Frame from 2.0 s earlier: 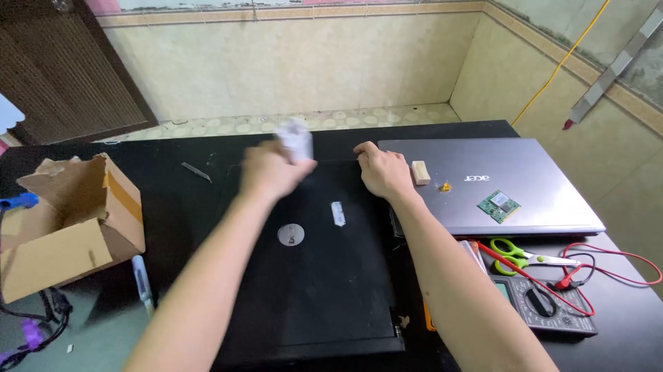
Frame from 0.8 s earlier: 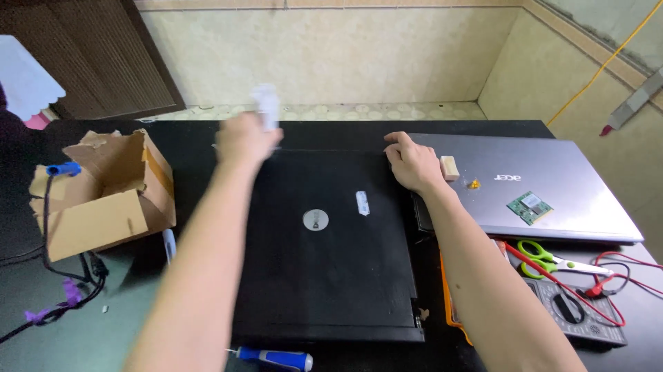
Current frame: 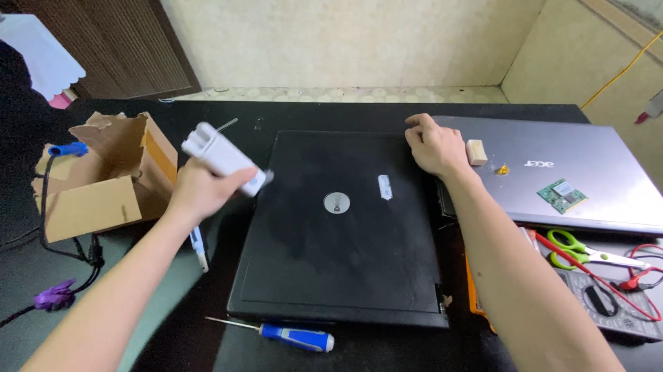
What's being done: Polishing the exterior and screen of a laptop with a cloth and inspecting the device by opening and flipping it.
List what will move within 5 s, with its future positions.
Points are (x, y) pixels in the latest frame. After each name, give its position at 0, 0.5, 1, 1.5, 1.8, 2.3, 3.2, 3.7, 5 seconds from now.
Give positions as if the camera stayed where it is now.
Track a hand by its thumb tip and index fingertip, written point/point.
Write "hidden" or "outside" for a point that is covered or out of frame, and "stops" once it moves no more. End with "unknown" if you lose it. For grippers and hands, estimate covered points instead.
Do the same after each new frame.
white cleaning brush: (226, 159) (184, 230) (186, 287) (257, 212) (329, 274) (361, 302) (303, 290) (351, 186) (411, 281)
left hand: (263, 172)/(224, 169) (214, 241)/(216, 222) (220, 305)/(223, 285) (280, 235)/(257, 223) (340, 294)/(335, 294) (366, 326)/(363, 314) (334, 303)/(337, 281) (367, 211)/(350, 196) (414, 320)/(396, 328)

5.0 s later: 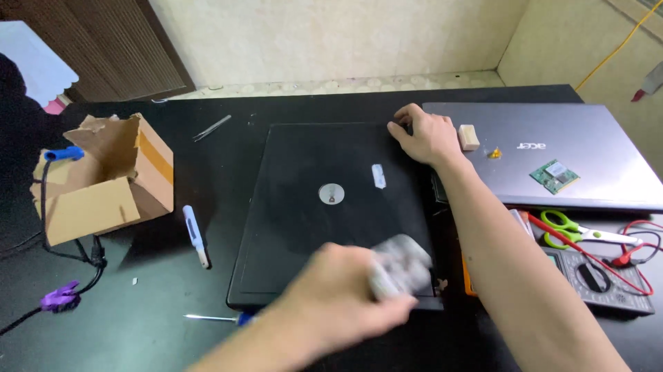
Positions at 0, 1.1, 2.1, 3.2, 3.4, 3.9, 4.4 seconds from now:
white cleaning brush: (400, 267) (250, 157) (251, 137) (290, 97) (304, 136) (288, 269) (393, 281)
left hand: (404, 304)/(386, 312) (272, 199)/(262, 179) (264, 163)/(234, 155) (295, 116)/(277, 117) (307, 166)/(292, 151) (284, 323)/(293, 290) (384, 323)/(387, 290)

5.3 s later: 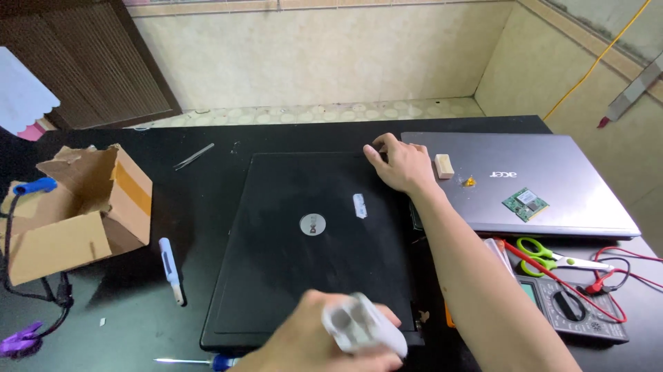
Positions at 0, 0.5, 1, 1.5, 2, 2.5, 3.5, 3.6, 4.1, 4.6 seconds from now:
white cleaning brush: (364, 327) (252, 169) (376, 143) (152, 235) (66, 358) (66, 358) (83, 294) (91, 286) stops
black Dell laptop: (315, 243) (315, 243) (315, 243) (315, 243) (316, 249) (295, 262) (306, 276) (309, 274) (318, 259) (265, 304)
blue-handled screwdriver: (215, 363) (215, 363) (215, 363) (215, 363) (215, 363) outside outside stops
light blue pen-shaped tool: (171, 270) (171, 270) (171, 270) (171, 270) (171, 270) (171, 270) (146, 259) (150, 253) (133, 279) (133, 279)
open cardboard box: (81, 212) (81, 212) (81, 212) (81, 212) (81, 212) (81, 212) (53, 227) (57, 214) stops
left hand: (396, 362)/(398, 342) (278, 187)/(242, 176) (396, 170)/(368, 164) (176, 240)/(177, 218) (125, 309)/(159, 270) outside (159, 291)/(180, 258) (144, 289)/(182, 252) (252, 238)/(241, 220) (176, 314)/(193, 302)
right hand: (366, 147)/(378, 147) (366, 147)/(376, 146) (386, 141)/(383, 141) (361, 158)/(370, 144) (289, 181)/(308, 157) outside/(283, 312) outside outside (392, 367)/(415, 306) (402, 322)/(400, 291)

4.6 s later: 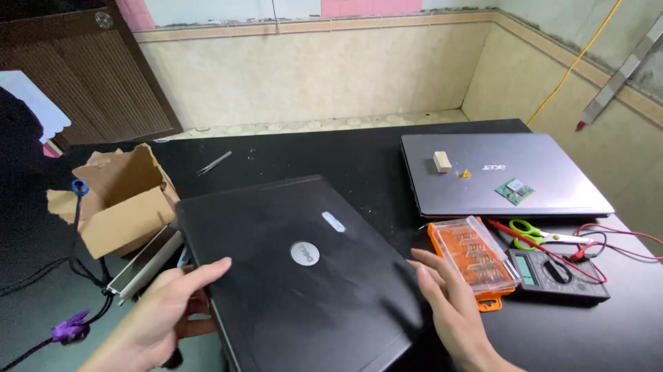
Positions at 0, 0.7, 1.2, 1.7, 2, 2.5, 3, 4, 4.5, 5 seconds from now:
black Dell laptop: (306, 269) (272, 246) (320, 252) (321, 261) (320, 260) (321, 256) (324, 244) (302, 192) (291, 190) (301, 200)
left hand: (237, 274)/(245, 269) (319, 331)/(330, 317) (367, 354)/(381, 348) (320, 347)/(322, 308) (325, 338)/(327, 306) (341, 323)/(332, 298) (333, 207)/(323, 201) (317, 294)/(311, 252) (314, 298)/(307, 252) (301, 240)/(290, 194)
right hand: (422, 277)/(416, 258) (369, 150)/(360, 160) (365, 145)/(356, 164) (354, 149)/(351, 174) (362, 144)/(348, 171) (368, 154)/(349, 174) (469, 219)/(392, 184) (375, 49)/(399, 33) (283, 55)/(333, 69) (304, 111)/(316, 60)

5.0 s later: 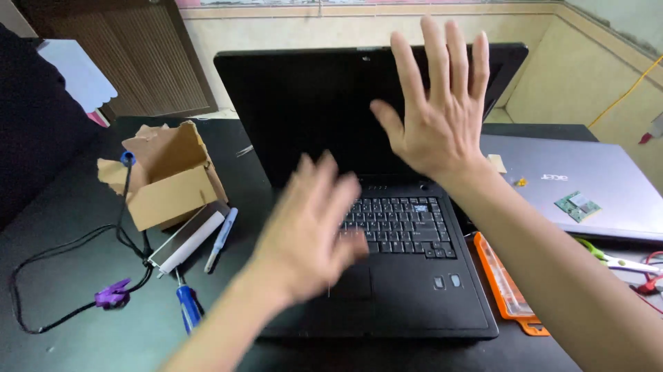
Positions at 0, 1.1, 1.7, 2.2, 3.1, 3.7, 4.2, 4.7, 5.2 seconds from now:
left hand: (361, 238)/(350, 188) (351, 279)/(332, 238) (335, 259)/(309, 221) (335, 261)/(311, 224) (330, 233)/(312, 211) (325, 235)/(311, 211) (314, 241)/(332, 244) (319, 245)/(332, 247) (333, 244)/(330, 225)
right hand: (372, 100)/(398, 44) (374, 216)/(369, 173) (388, 315)/(370, 257) (359, 214)/(390, 182) (354, 218)/(382, 193) (350, 243)/(351, 216) (352, 249)/(350, 243) (352, 253)/(352, 250) (350, 246)/(350, 238)

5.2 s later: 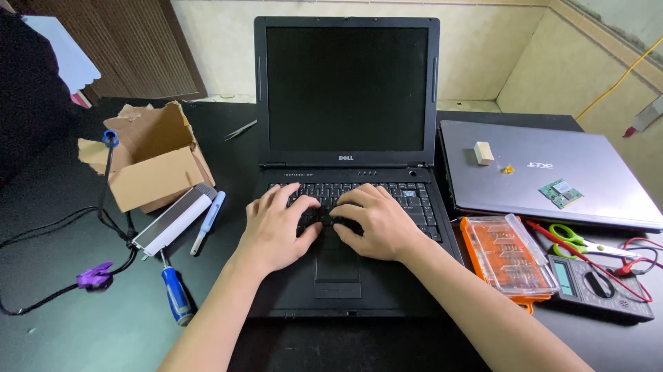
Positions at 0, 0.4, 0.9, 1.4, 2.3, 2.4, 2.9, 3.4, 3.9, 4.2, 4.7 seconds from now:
left hand: (319, 225)/(317, 207) (317, 223)/(315, 205) (315, 223)/(315, 204) (316, 223)/(315, 203) (315, 223)/(314, 204) (315, 223)/(314, 204) (315, 222)/(313, 204) (316, 226)/(325, 217) (314, 223)/(320, 214) (313, 222)/(319, 214) (310, 219)/(308, 185)
right hand: (336, 228)/(336, 220) (342, 216)/(354, 195) (362, 199)/(400, 190) (362, 196)/(400, 189) (359, 191)/(398, 184) (357, 192)/(397, 185) (360, 192)/(397, 185) stops

